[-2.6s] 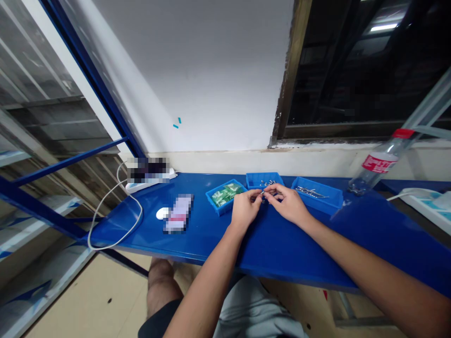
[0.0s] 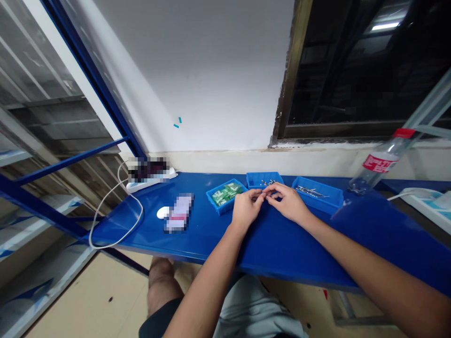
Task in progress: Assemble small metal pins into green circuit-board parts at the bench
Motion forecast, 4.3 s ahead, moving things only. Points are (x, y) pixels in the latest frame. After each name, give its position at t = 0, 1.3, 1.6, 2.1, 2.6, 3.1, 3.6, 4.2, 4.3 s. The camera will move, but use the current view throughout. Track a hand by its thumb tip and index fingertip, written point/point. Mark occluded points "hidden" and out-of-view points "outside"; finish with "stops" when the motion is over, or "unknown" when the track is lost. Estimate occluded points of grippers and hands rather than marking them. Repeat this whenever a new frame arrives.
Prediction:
left hand: (264, 195)/(267, 193) (261, 196)/(266, 193) (261, 196)/(265, 191) (264, 195)/(267, 193) (263, 207)/(271, 205) (258, 203)/(266, 201) (260, 196)/(262, 191) (267, 196)/(268, 195) (264, 196)/(266, 192)
right hand: (266, 196)/(264, 194) (266, 193)/(267, 191) (264, 196)/(266, 192) (267, 193)/(266, 189) (275, 187)/(270, 186) (268, 194)/(263, 194) stops

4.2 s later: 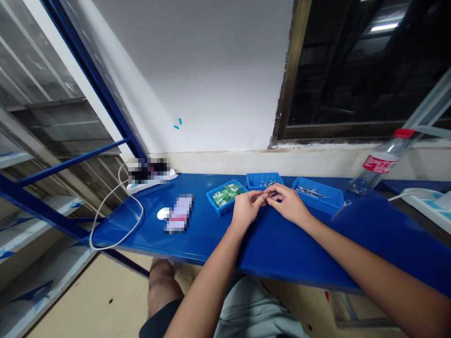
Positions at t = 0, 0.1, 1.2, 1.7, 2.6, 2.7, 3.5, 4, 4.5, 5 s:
left hand: (268, 196)/(268, 195) (264, 197)/(266, 193) (267, 196)/(267, 197) (261, 199)/(264, 192) (262, 196)/(261, 190) (263, 195)/(261, 189) (250, 186)/(252, 182) (253, 188)/(256, 184) (260, 193)/(263, 189) (261, 196)/(264, 192)
right hand: (267, 198)/(264, 195) (266, 197)/(264, 194) (268, 198)/(264, 195) (266, 197)/(265, 193) (268, 195)/(266, 187) (268, 195)/(264, 190) (259, 208)/(247, 202) (263, 204)/(254, 204) (267, 193)/(263, 190) (266, 195)/(262, 190)

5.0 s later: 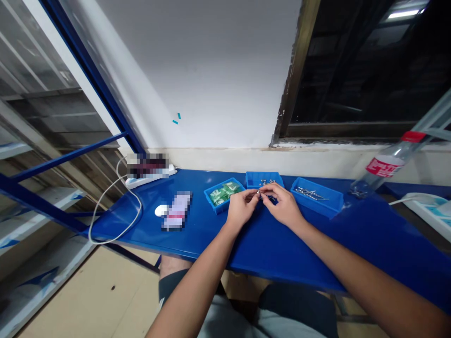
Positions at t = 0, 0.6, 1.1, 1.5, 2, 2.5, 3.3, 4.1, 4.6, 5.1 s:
small metal pin part: (259, 192) (263, 197) (268, 191) (265, 193) (265, 194) (265, 194) (265, 193) (267, 190) hidden hidden
left hand: (259, 196)/(262, 193) (261, 200)/(267, 195) (268, 195)/(268, 189) (261, 197)/(266, 194) (263, 195)/(265, 192) (262, 198)/(266, 189) (262, 197)/(265, 193) (264, 195)/(265, 182) (257, 202)/(268, 201) (260, 194)/(265, 190)
right hand: (264, 196)/(260, 191) (265, 198)/(264, 195) (271, 194)/(267, 191) (268, 194)/(266, 192) (268, 194)/(266, 192) (265, 197)/(266, 192) (266, 194)/(266, 192) (270, 193)/(266, 189) (274, 186)/(269, 180) (269, 191)/(265, 189)

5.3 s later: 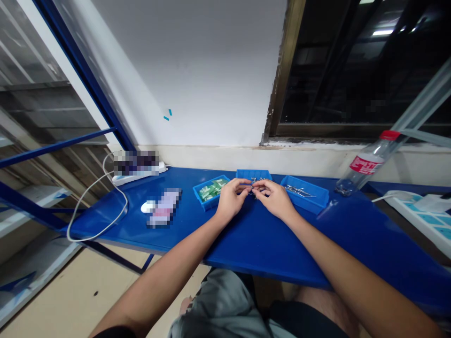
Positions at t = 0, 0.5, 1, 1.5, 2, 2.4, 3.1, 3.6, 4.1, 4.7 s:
left hand: (250, 190)/(251, 184) (256, 193)/(257, 182) (251, 195)/(257, 191) (252, 192)/(253, 184) (252, 194)/(255, 191) (251, 192)/(252, 182) (250, 194)/(253, 190) (250, 193)/(250, 185) (251, 191)/(252, 185) (250, 204)/(261, 203)
right hand: (254, 190)/(253, 188) (257, 190)/(256, 187) (256, 189)/(255, 187) (255, 193)/(252, 188) (255, 190)/(254, 188) (254, 192)/(253, 187) (253, 190)/(254, 188) (253, 191)/(255, 187) (254, 191)/(254, 186) (266, 183)/(260, 180)

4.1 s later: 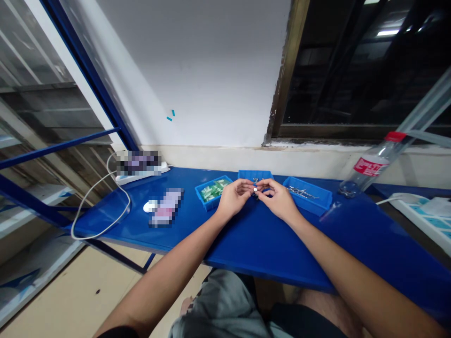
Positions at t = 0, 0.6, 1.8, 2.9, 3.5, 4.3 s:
left hand: (253, 192)/(254, 186) (252, 204)/(263, 204) (253, 193)/(256, 186) (254, 194)/(256, 185) (255, 192)/(257, 189) (258, 191)/(258, 190)
right hand: (256, 192)/(256, 186) (268, 184)/(262, 180) (257, 192)/(258, 190) stops

